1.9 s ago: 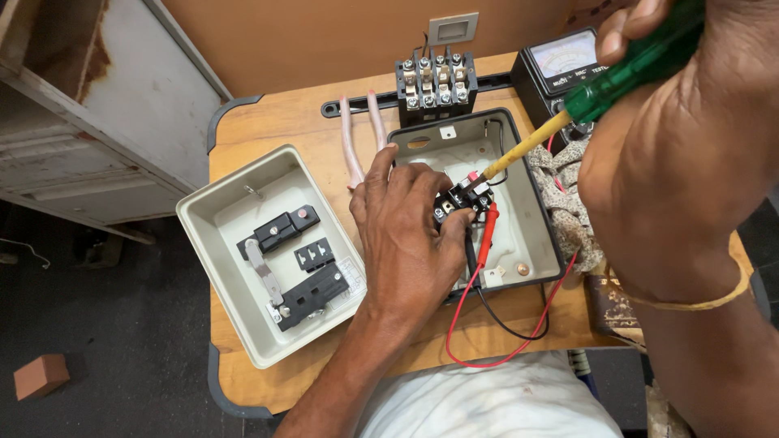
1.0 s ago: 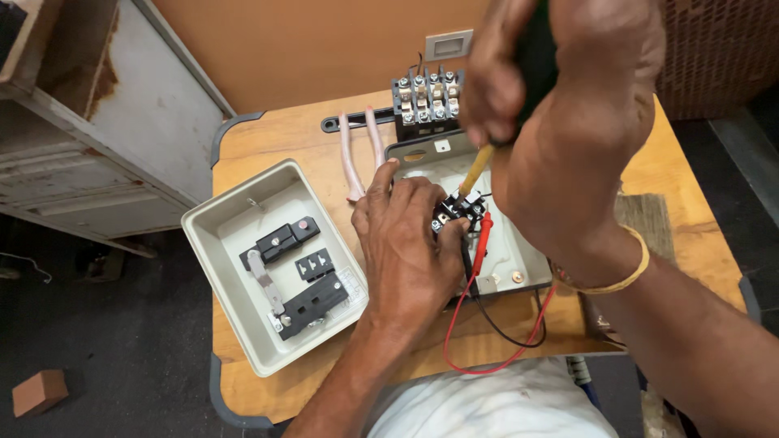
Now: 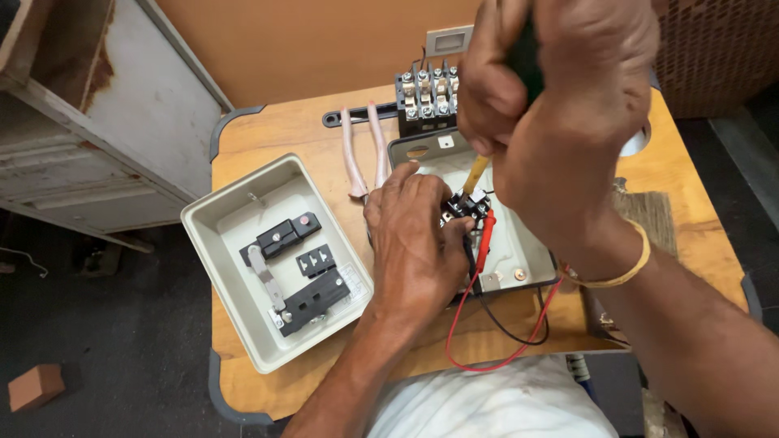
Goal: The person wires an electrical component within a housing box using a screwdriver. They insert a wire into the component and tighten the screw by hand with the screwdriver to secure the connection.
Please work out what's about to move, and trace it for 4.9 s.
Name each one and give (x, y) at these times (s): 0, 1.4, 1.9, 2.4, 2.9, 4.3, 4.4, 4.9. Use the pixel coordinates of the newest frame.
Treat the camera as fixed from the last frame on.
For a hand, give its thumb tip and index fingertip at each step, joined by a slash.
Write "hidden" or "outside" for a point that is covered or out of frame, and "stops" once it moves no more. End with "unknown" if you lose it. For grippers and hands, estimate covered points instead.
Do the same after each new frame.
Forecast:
green-handled screwdriver: (526, 75) (537, 80) (568, 70) (580, 84) (564, 76) (551, 70) (559, 67) (558, 55)
black relay with screw terminals: (464, 211) (465, 214) (461, 214) (463, 213) (466, 213) (473, 212) (474, 215) (483, 218)
left hand: (461, 225)/(446, 202) (465, 231)/(447, 209) (465, 233)/(443, 209) (467, 233)/(445, 209) (466, 233)/(446, 210) (466, 233)/(457, 191) (466, 235)/(458, 187) (479, 210)/(478, 184)
right hand: (570, 9)/(523, 92) (628, 9)/(521, 104) (674, 46)/(560, 103) (706, 68)/(584, 96) (651, 46)/(548, 76) outside/(534, 78) outside/(543, 87) outside/(541, 40)

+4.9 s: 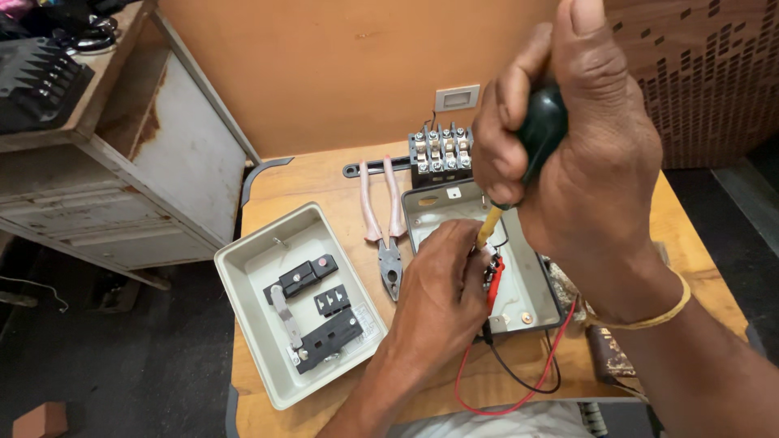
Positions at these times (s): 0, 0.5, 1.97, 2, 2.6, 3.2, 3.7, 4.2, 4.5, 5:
green-handled screwdriver: (539, 140) (492, 170) (482, 171) (486, 174) (492, 180) (495, 170) (529, 166) (526, 162) (515, 166) (509, 179)
black relay with screw terminals: (488, 263) (488, 276) (481, 277) (481, 280) (486, 283) (488, 276) (473, 273) (466, 274) stops
left hand: (484, 255)/(483, 232) (477, 248)/(486, 232) (478, 248)/(485, 231) (477, 248)/(483, 230) (486, 252)/(487, 228) (484, 251)/(491, 222) (456, 251)/(467, 232) (436, 281)/(445, 261) (438, 286)/(442, 260) (441, 289)/(444, 263)
right hand: (601, 1)/(527, 126) (452, 216)/(460, 180) (477, 239)/(467, 207) (474, 240)/(467, 208) (474, 240)/(470, 209) (482, 232)/(475, 208) (492, 224)/(496, 204) (489, 218)/(492, 199) (478, 221)/(482, 204) (472, 234)/(476, 213)

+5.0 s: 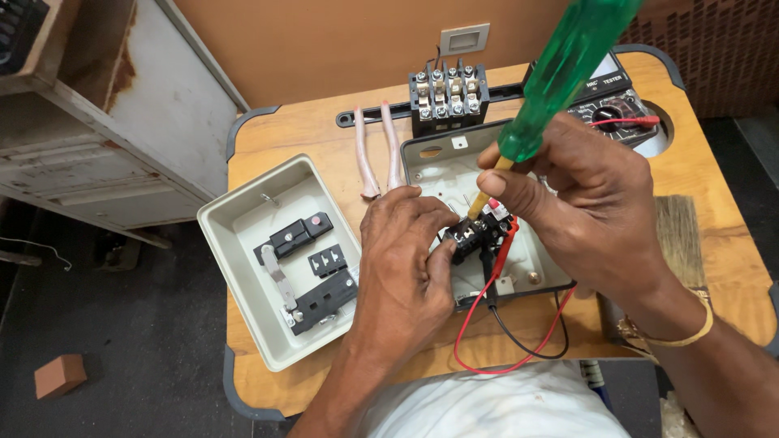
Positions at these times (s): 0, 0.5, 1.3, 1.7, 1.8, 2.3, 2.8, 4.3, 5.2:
green-handled screwdriver: (533, 119) (520, 144) (543, 143) (538, 159) (544, 175) (595, 138) (587, 138) (603, 108) (583, 90)
black relay with screw terminals: (475, 234) (474, 240) (486, 232) (484, 236) (483, 238) (489, 235) (490, 231) (489, 221) (493, 216)
left hand: (447, 249)/(452, 220) (455, 251)/(459, 215) (475, 251)/(457, 203) (466, 256)/(456, 208) (465, 254)/(458, 205) (473, 254)/(457, 211) (467, 252)/(460, 227) (473, 246)/(457, 197) (482, 242)/(473, 196)
right hand: (486, 187)/(490, 162) (472, 212)/(481, 185) (621, 68)/(524, 113) (562, 73)/(524, 134) (568, 82)/(531, 165) (668, 31)/(576, 141) (665, 42)/(569, 139) (742, 14)/(588, 119) outside/(549, 121)

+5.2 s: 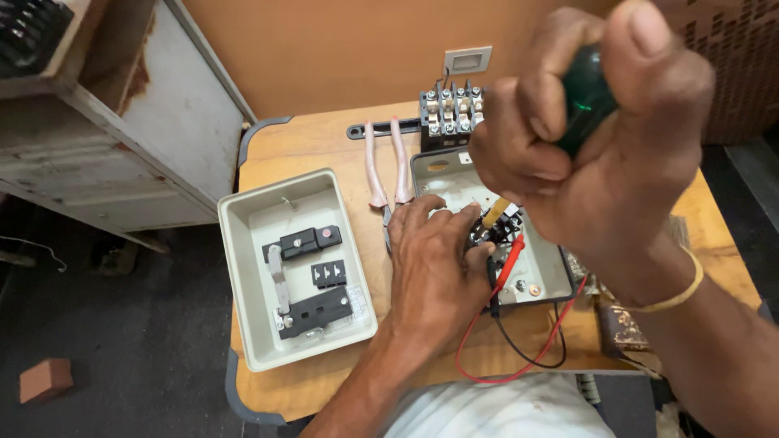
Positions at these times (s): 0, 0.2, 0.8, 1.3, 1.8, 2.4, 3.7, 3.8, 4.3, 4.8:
green-handled screwdriver: (583, 109) (591, 129) (602, 116) (620, 118) (614, 121) (592, 130) (553, 138) (553, 137) (578, 134) (586, 146)
right hand: (653, 11)/(551, 137) (671, 39)/(561, 144) (748, 37)/(591, 128) (745, 88)/(599, 142) (732, 57)/(595, 142) (641, 43)/(578, 121) (627, 8)/(549, 124) outside/(558, 132) outside/(542, 140) (625, 13)/(534, 150)

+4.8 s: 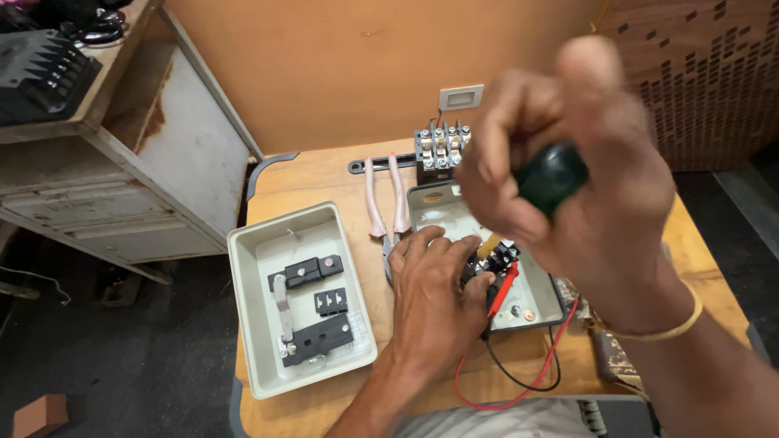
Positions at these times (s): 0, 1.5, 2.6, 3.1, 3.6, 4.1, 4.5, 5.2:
green-handled screwdriver: (548, 179) (526, 189) (495, 195) (571, 151) (548, 159) (525, 172) (518, 178) (520, 179)
black relay with screw terminals: (493, 259) (503, 256) (491, 275) (487, 262) stops
left hand: (488, 282)/(476, 239) (483, 257)/(488, 240) (477, 260)/(487, 242) (456, 266)/(468, 241) (459, 272)/(470, 255) (458, 271)/(472, 255) (460, 271)/(472, 255) (458, 283)/(470, 254)
right hand: (566, 75)/(508, 182) (652, 140)/(510, 187) (481, 247)/(476, 220) (529, 194)/(537, 186) (511, 204)/(522, 194) (488, 220)/(508, 206) (478, 228)/(497, 207) (487, 224)/(491, 200)

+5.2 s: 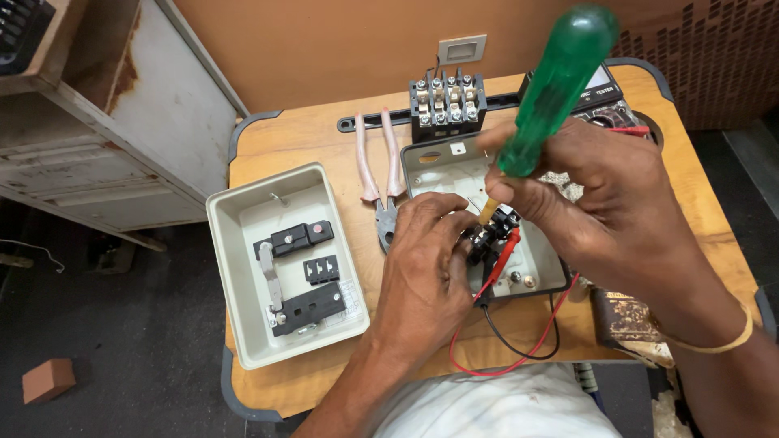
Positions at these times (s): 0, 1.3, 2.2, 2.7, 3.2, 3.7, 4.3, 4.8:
green-handled screwdriver: (533, 134) (536, 129) (530, 130) (521, 136) (566, 110) (590, 113) (581, 123) (585, 128)
left hand: (457, 253)/(472, 222) (459, 252)/(477, 225) (457, 252)/(476, 228) (462, 251)/(476, 225) (466, 249)/(480, 227) (474, 243)/(479, 235) (459, 246)/(478, 212) (466, 260)/(473, 213)
right hand: (493, 186)/(498, 160) (490, 207)/(486, 175) (493, 205)/(487, 171) (490, 211)/(485, 178) (519, 190)/(515, 158) (542, 189)/(542, 154) (532, 191)/(535, 161) (521, 195)/(529, 164)

